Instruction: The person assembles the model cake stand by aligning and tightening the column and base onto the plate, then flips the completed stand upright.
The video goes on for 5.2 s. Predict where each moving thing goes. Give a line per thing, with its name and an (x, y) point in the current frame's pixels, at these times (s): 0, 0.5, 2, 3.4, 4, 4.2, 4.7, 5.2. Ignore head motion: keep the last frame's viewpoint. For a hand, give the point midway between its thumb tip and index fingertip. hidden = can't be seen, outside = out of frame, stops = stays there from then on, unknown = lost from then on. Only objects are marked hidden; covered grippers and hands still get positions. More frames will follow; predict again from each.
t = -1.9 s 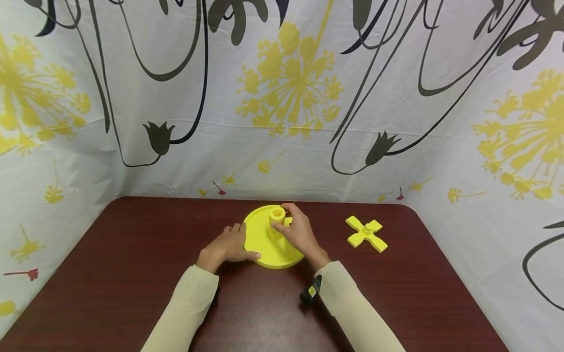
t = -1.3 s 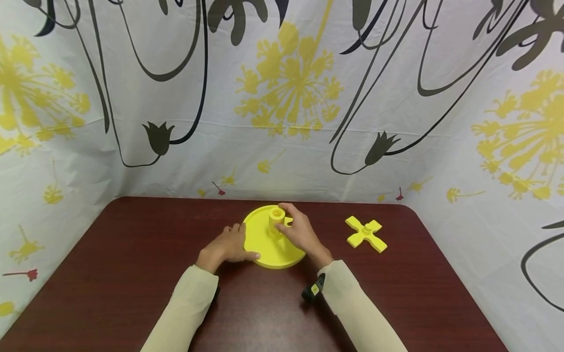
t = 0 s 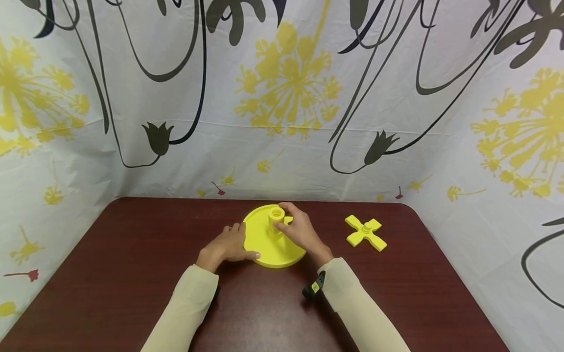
right hand: (281, 214) (281, 214) (282, 213) (281, 214) (281, 215) (282, 215) (324, 215) (365, 225)

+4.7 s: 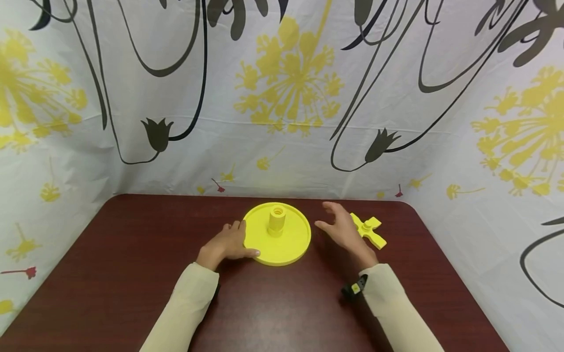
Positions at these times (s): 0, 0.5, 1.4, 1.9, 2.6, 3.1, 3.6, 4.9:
yellow cross-shaped base: (366, 230) (366, 230) (364, 230) (365, 223) (347, 212) (317, 205) (292, 203) (281, 207)
right hand: (325, 213) (365, 223) (379, 240) (379, 229) (359, 211) (327, 202) (300, 202) (292, 217)

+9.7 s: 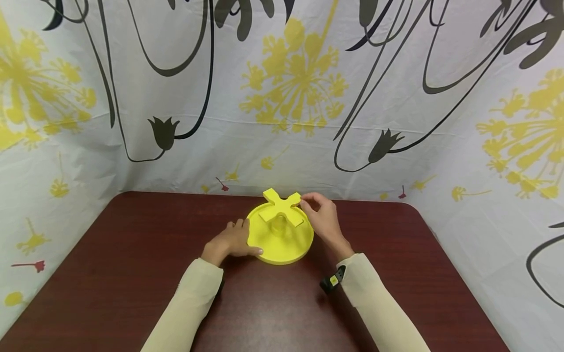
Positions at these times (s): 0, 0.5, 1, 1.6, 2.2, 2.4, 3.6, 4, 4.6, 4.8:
right hand: (304, 202) (301, 199) (303, 201) (302, 205) (298, 209) (297, 211) (302, 200) (301, 202) (300, 206) (298, 208)

